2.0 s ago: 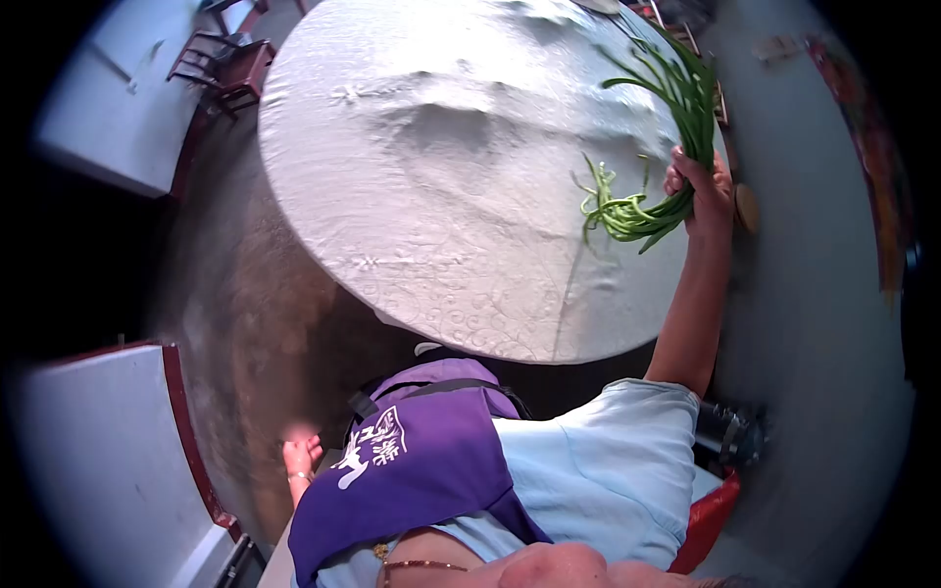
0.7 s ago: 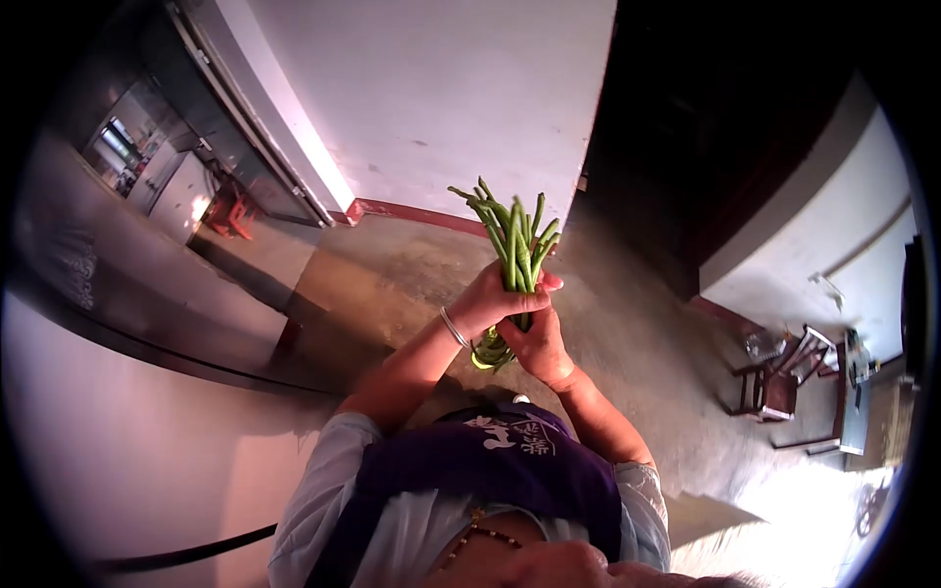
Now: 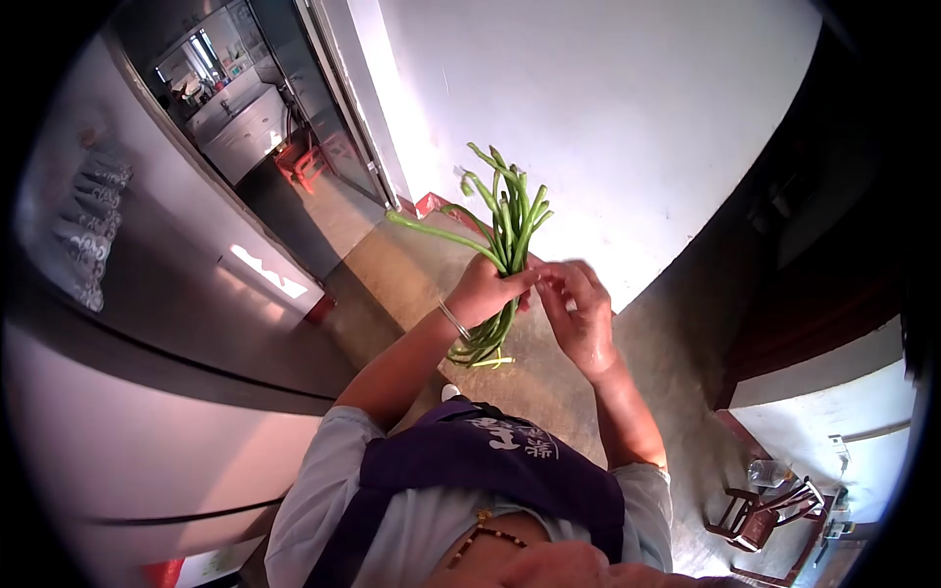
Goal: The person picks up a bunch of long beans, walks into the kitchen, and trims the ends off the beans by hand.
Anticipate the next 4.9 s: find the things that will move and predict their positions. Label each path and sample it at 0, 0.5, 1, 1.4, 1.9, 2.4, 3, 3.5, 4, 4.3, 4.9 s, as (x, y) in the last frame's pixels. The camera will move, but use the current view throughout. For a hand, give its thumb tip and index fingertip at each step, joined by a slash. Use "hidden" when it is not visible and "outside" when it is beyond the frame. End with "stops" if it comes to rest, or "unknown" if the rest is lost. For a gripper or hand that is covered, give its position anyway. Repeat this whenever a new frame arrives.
bunch of green long beans: (509, 272) (361, 190) (302, 154) (288, 112) (255, 122) (260, 118) (357, 72) (481, 42) (552, 59) (578, 37) (659, 47)
left hand: (535, 276)/(531, 275) (386, 200)/(382, 205) (309, 156)/(318, 155) (297, 110)/(301, 114) (262, 116)/(264, 121) (265, 114)/(265, 117) (355, 70)/(356, 73) (486, 42)/(485, 47) (550, 61)/(550, 63) (573, 35)/(571, 38) (655, 42)/(655, 45)
right hand: (544, 288)/(543, 270) (383, 145)/(374, 140) (341, 108)/(340, 111) (318, 91)/(312, 91) (278, 104)/(278, 105) (274, 104)/(275, 104) (371, 63)/(372, 67) (508, 47)/(508, 47) (572, 46)/(573, 43) (597, 38)/(601, 39) (680, 53)/(680, 57)

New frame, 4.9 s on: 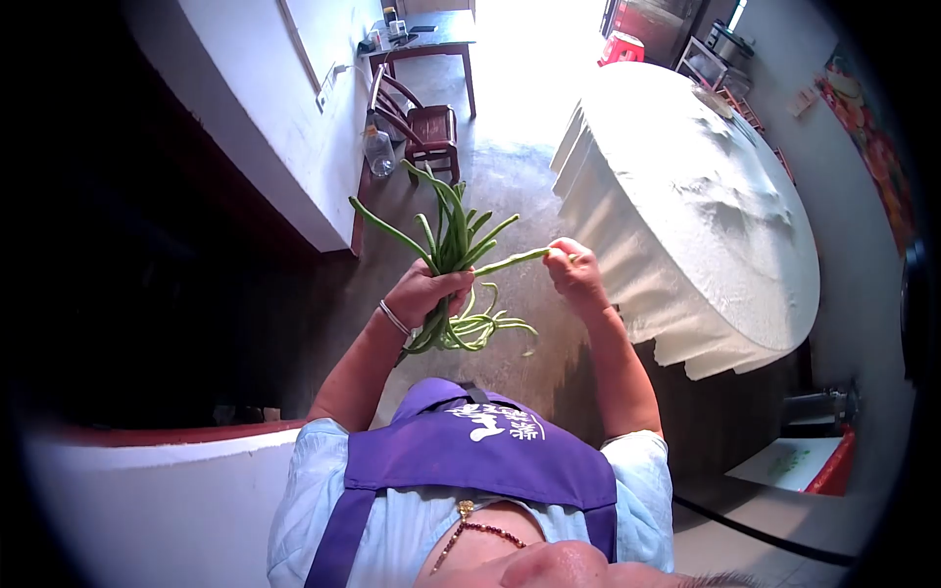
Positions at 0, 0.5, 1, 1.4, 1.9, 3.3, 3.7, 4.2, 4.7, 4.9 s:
bunch of green long beans: (451, 268) (463, 127) (488, 73) (506, 45) (499, 22) outside outside outside outside outside
left hand: (468, 275)/(472, 281) (478, 133)/(476, 140) (494, 83)/(493, 82) (512, 54)/(512, 53) (505, 26)/(505, 27) outside outside outside outside outside
right hand: (549, 252)/(547, 257) (504, 177)/(499, 180) (515, 68)/(512, 61) (527, 43)/(523, 36) (528, 22)/(528, 20) outside outside outside outside outside

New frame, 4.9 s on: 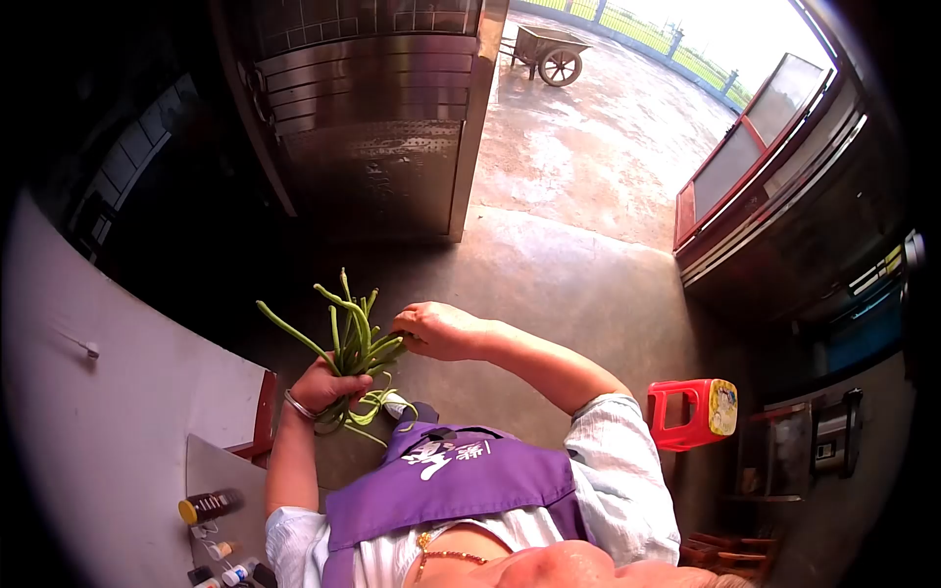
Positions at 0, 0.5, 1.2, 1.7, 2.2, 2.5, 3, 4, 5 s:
bunch of green long beans: (353, 365) (288, 276) (118, 305) (115, 299) (71, 314) (85, 237) (82, 203) (71, 195) (63, 236)
left hand: (369, 382)/(372, 368) (299, 291)/(298, 286) (120, 323)/(121, 329) (110, 320)/(121, 312) (68, 332)/(75, 332) (79, 240)/(80, 249) (81, 204)/(83, 211) (71, 199)/(70, 204) (62, 233)/(62, 236)
right hand: (408, 341)/(400, 335) (334, 265)/(330, 256) (131, 297)/(132, 301) (140, 268)/(143, 281) (78, 289)/(79, 289) (98, 223)/(102, 224) (90, 187)/(90, 191) (78, 176)/(79, 180) (67, 231)/(68, 232)

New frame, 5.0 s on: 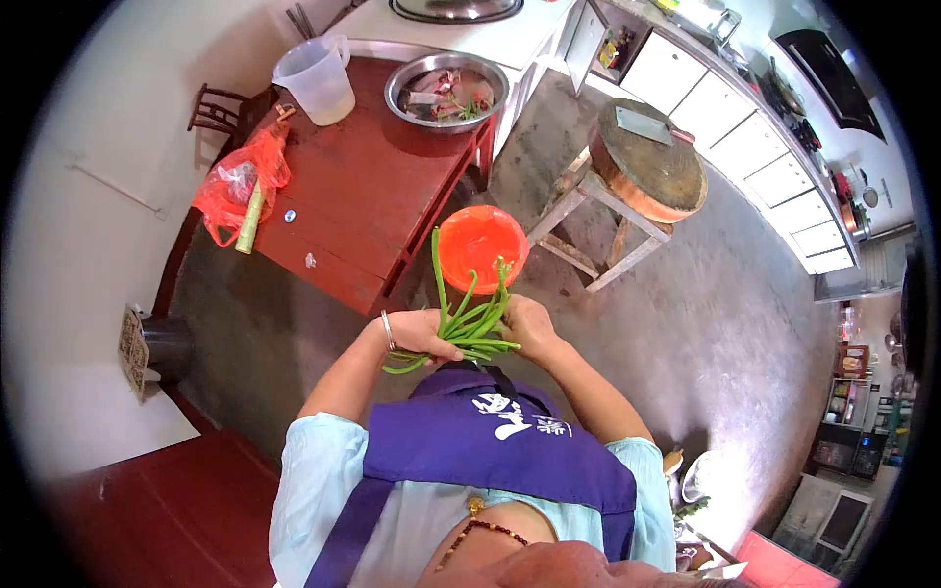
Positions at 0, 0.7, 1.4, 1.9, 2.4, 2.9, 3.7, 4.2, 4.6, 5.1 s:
bunch of green long beans: (463, 331) (438, 320) (516, 272) (586, 268) (629, 272) (647, 274) (629, 234) (640, 248) (649, 261) (630, 272)
left hand: (460, 360)/(454, 358) (447, 348)/(443, 345) (509, 312)/(507, 301) (569, 293)/(574, 279) (598, 299)/(617, 267) (644, 302)/(648, 283) (603, 248)/(601, 230) (633, 273)/(629, 262) (640, 288)/(641, 273) (624, 307)/(637, 266)
right hand: (495, 320)/(494, 310) (499, 251)/(502, 252) (563, 236)/(560, 226) (636, 277)/(635, 270) (692, 273)/(685, 277) (745, 275)/(739, 276) (699, 294)/(701, 303) (732, 297)/(716, 321) (750, 281)/(734, 301) (745, 276)/(736, 273)

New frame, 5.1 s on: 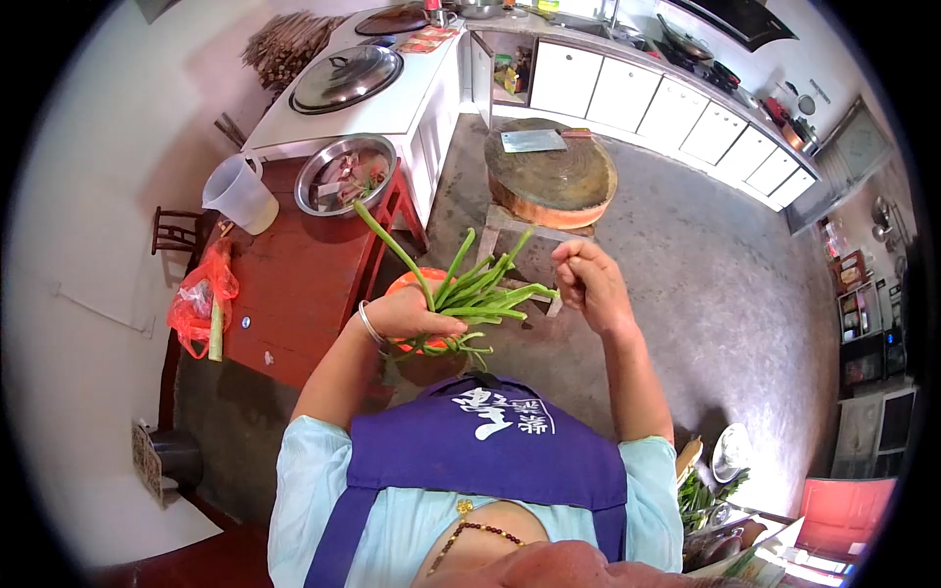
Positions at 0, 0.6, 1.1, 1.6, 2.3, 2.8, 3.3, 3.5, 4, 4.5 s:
bunch of green long beans: (460, 301) (441, 297) (458, 293) (441, 251) (442, 196) (473, 161) (507, 135) (512, 140) (504, 156) (485, 171)
left hand: (457, 334)/(473, 292) (439, 316)/(446, 297) (466, 312)/(463, 296) (445, 267)/(434, 247) (464, 203)/(454, 204) (474, 103)/(475, 110) (470, 89)/(477, 93) (476, 91)/(481, 98) (476, 107)/(489, 116) (459, 125)/(473, 133)
right hand: (570, 257)/(556, 259) (527, 333)/(543, 337) (558, 267)/(546, 289) (537, 278)/(526, 295) (530, 279)/(530, 321) (529, 279)/(519, 287) (537, 224)/(526, 213) (539, 218)/(524, 208) (500, 223)/(488, 226) (479, 245)/(462, 245)

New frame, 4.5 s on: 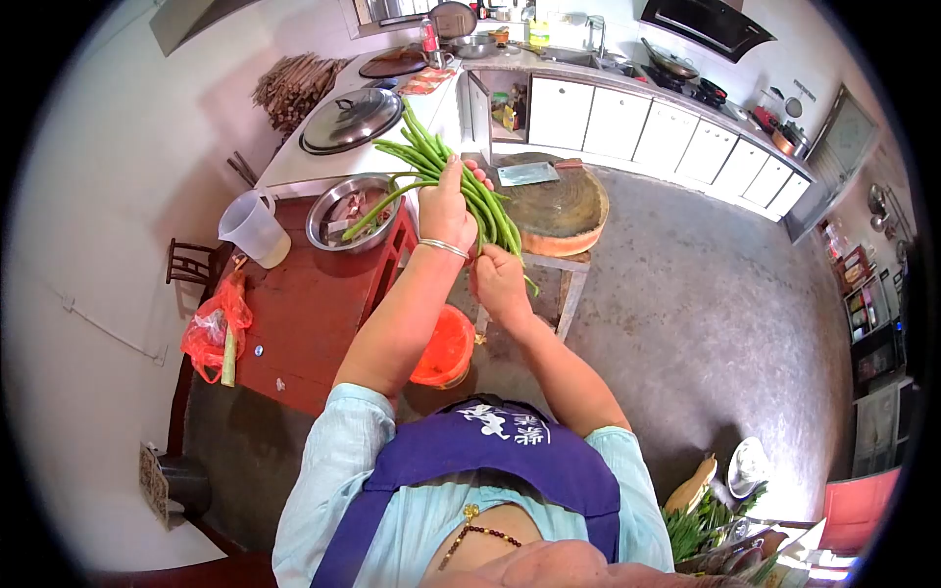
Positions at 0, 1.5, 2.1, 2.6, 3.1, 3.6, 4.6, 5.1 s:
bunch of green long beans: (478, 196) (478, 202) (491, 189) (469, 193) (458, 187) (475, 160) (511, 246) (526, 247)
left hand: (453, 158)/(466, 163) (437, 152)/(444, 155) (457, 146)/(462, 152) (441, 142)/(444, 149) (419, 131)/(421, 138) (457, 85)/(457, 91) (529, 233)/(536, 238) (550, 264)/(552, 253)
right hand: (476, 262)/(460, 262) (545, 243)/(540, 238) (529, 241)/(516, 250) (504, 246)/(501, 262) (521, 248)/(518, 261) (535, 307)/(527, 310) (527, 327)/(533, 326) (536, 337)/(536, 332)

